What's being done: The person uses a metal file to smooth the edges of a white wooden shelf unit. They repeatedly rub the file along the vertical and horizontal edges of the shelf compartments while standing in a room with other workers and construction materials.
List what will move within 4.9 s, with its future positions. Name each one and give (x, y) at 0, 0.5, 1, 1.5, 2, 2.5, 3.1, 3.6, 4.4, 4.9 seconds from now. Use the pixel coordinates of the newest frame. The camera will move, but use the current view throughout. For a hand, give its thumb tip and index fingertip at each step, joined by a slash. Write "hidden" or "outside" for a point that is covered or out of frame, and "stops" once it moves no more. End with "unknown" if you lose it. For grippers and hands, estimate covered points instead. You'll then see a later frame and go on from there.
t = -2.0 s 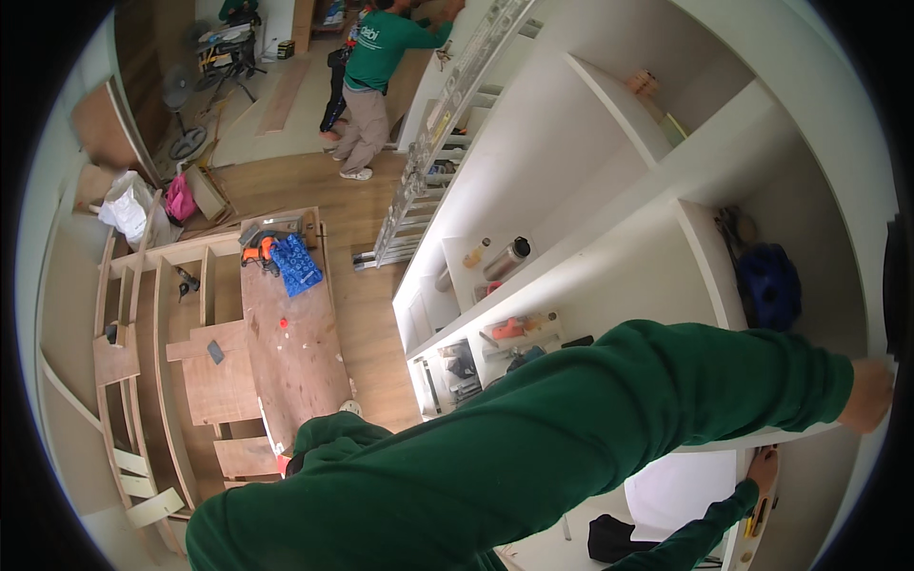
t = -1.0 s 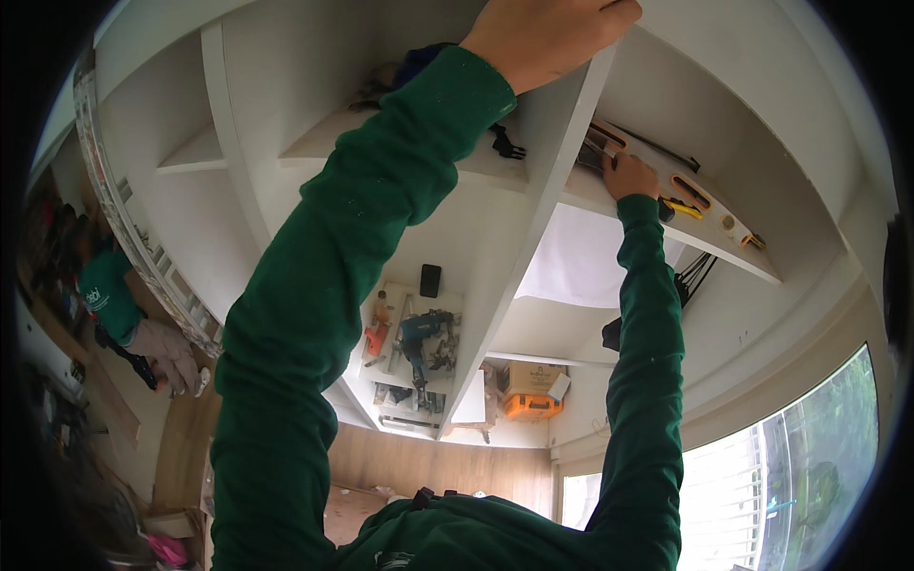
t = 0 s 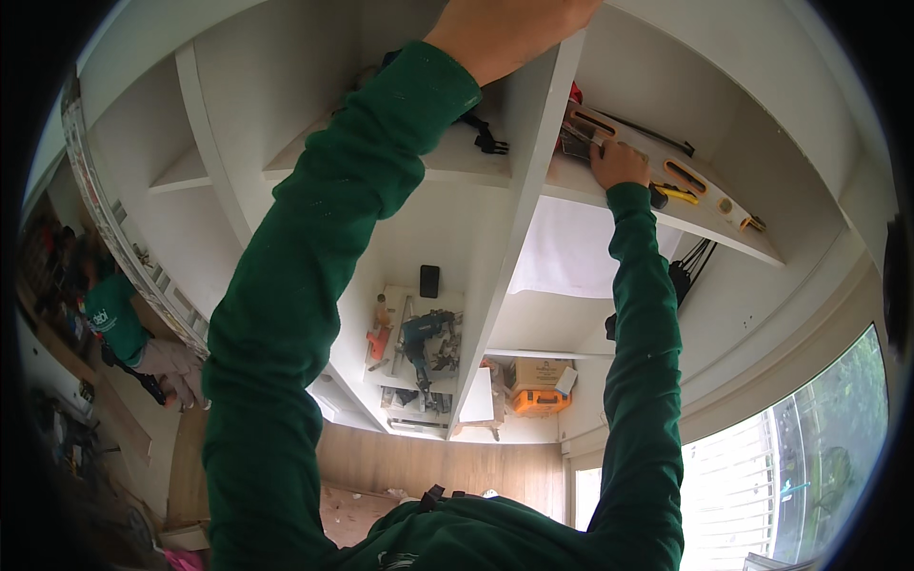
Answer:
left hand: (577, 5)/outside outside (597, 21)/(606, 8) (607, 9)/(596, 6) (597, 22)/(584, 22) (583, 31)/(574, 29) (592, 43)/(589, 28) (609, 39)/(592, 22) outside outside

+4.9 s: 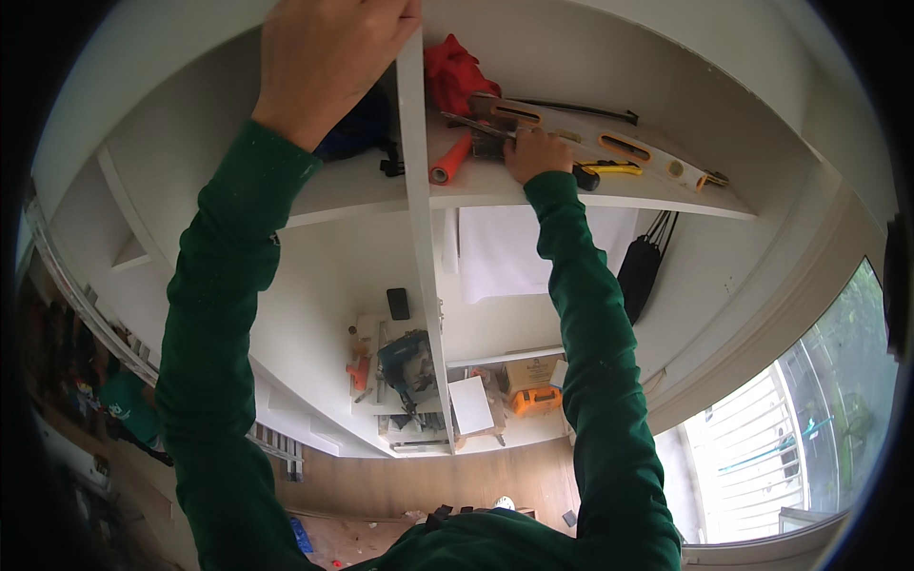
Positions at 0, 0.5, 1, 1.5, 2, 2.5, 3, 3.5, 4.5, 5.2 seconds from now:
long metal file with black handle: (488, 128) (487, 130) (486, 128) (491, 128) (555, 132) outside outside (482, 12) (484, 27) (474, 32)
left hand: outside outside outside (388, 20)/(366, 7) outside (455, 6)/outside outside outside (456, 3)/outside (460, 7)/outside
right hand: (508, 143)/(524, 145) (504, 143)/(521, 145) (508, 141)/(522, 143) (515, 141)/(527, 139) (585, 174)/(594, 168) (509, 31)/(519, 30) (490, 39)/(498, 34) (496, 45)/(504, 39) (501, 71)/(510, 65) (492, 68)/(502, 64)

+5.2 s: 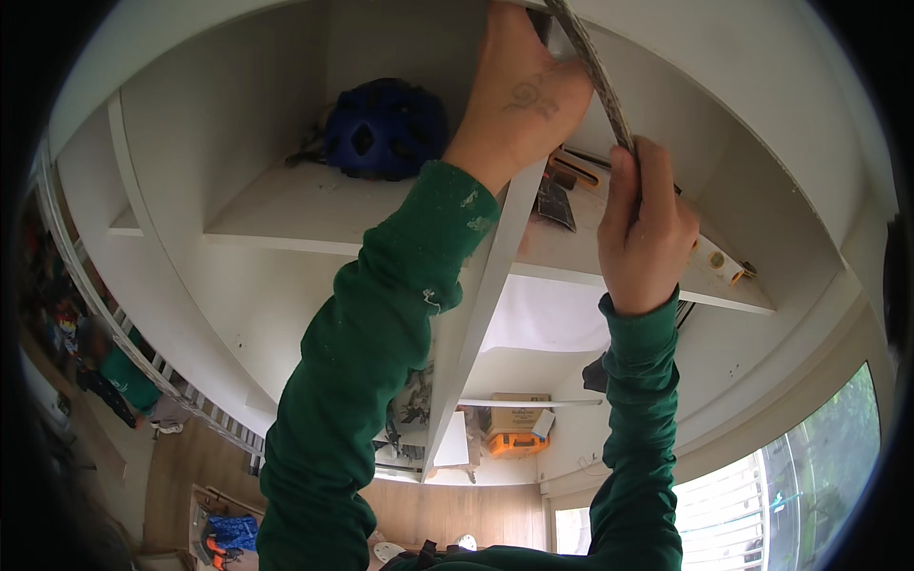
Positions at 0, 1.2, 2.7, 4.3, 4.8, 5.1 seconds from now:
long metal file with black handle: (604, 90) (616, 90) (623, 109) (728, 167) (647, 112) (642, 109)
left hand: (595, 53)/outside (598, 42)/outside outside outside/(532, 32) (580, 58)/outside (552, 75)/outside
right hand: (613, 141)/(623, 138) (619, 161)/(631, 157) (628, 184)/(637, 171) (684, 221)/(674, 211) (644, 198)/(646, 174) (633, 190)/(642, 168)

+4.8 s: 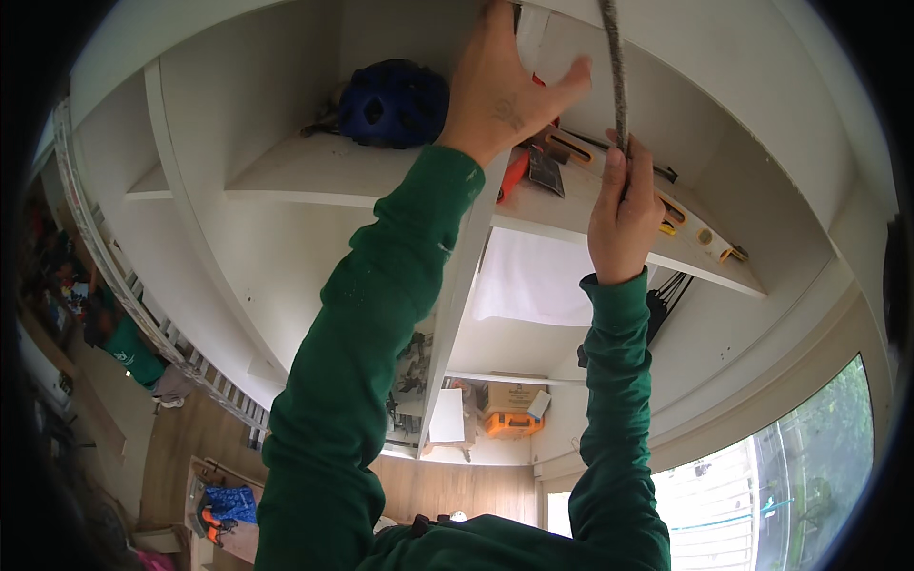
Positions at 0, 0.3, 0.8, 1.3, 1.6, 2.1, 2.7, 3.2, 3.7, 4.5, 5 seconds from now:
long metal file with black handle: (618, 86) (614, 83) (610, 102) (603, 109) (605, 109) (601, 112) (589, 177) (570, 66) (553, 40) (557, 52) (553, 58)
left hand: (555, 41)/outside (536, 56)/outside (535, 59)/outside (537, 61)/outside (536, 59)/outside (538, 60)/outside (546, 52)/outside (550, 68)/(454, 7) (574, 77)/outside (572, 76)/outside (563, 79)/outside
right hand: (616, 156)/(619, 137) (607, 150)/(615, 133) (604, 157)/(612, 140) (602, 157)/(602, 142) (600, 161)/(601, 147) (590, 170)/(593, 156) (562, 229)/(559, 217) (575, 142)/(579, 128) (566, 101)/(573, 105) (576, 101)/(581, 109) (572, 106)/(578, 112)

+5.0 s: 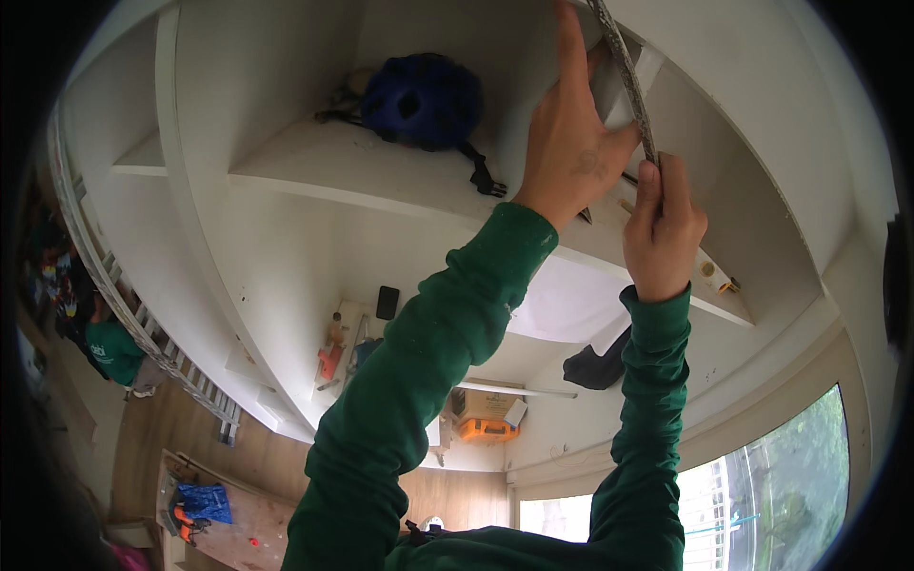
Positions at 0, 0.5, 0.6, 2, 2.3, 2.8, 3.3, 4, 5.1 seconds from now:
long metal file with black handle: (636, 97) (637, 94) (637, 80) (628, 84) (632, 84) (644, 94) (632, 102) (641, 232) (601, 210)
left hand: (638, 119)/(547, 9) (636, 116)/(540, 12) (641, 117)/(543, 10) (643, 120)/(557, 20) (636, 115)/(538, 13) (630, 115)/(537, 3) (626, 114)/(535, 0) (625, 117)/(528, 10) (598, 30)/(611, 19)
right hand: (646, 151)/(648, 156) (647, 144)/(649, 149) (645, 138)/(649, 144) (648, 137)/(650, 145) (648, 147)/(650, 153) (648, 150)/(650, 156) (641, 157)/(646, 162) (578, 245)/(586, 251) (507, 239)/(549, 240)

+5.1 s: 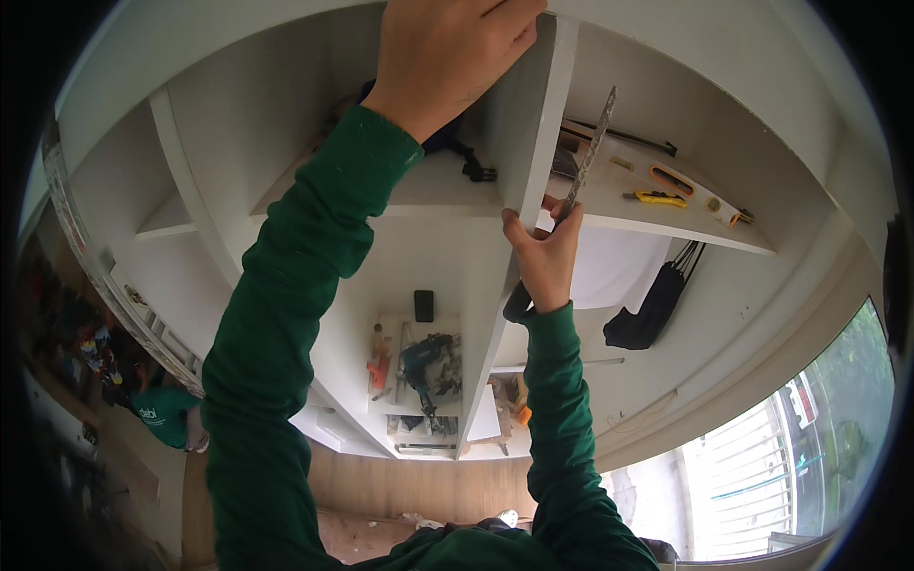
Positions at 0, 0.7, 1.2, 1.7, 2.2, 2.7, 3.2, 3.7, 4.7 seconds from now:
long metal file with black handle: (584, 168) (585, 169) (657, 104) (562, 19) (576, 30) (594, 26) (603, 37) (596, 58) (574, 53)
left hand: (518, 16)/(523, 4) (438, 217)/(445, 176) (402, 211)/(412, 182) (398, 210)/(409, 183) (402, 201)/(410, 187) (404, 201)/(412, 186) (402, 206)/(412, 184) stops
right hand: (506, 214)/(545, 207) (508, 211)/(550, 209) (641, 172)/(626, 173) (576, 63)/(590, 84) (586, 78)/(598, 102) (592, 81)/(607, 104) (602, 92)/(613, 112) (595, 93)/(608, 118) (589, 105)/(597, 129)

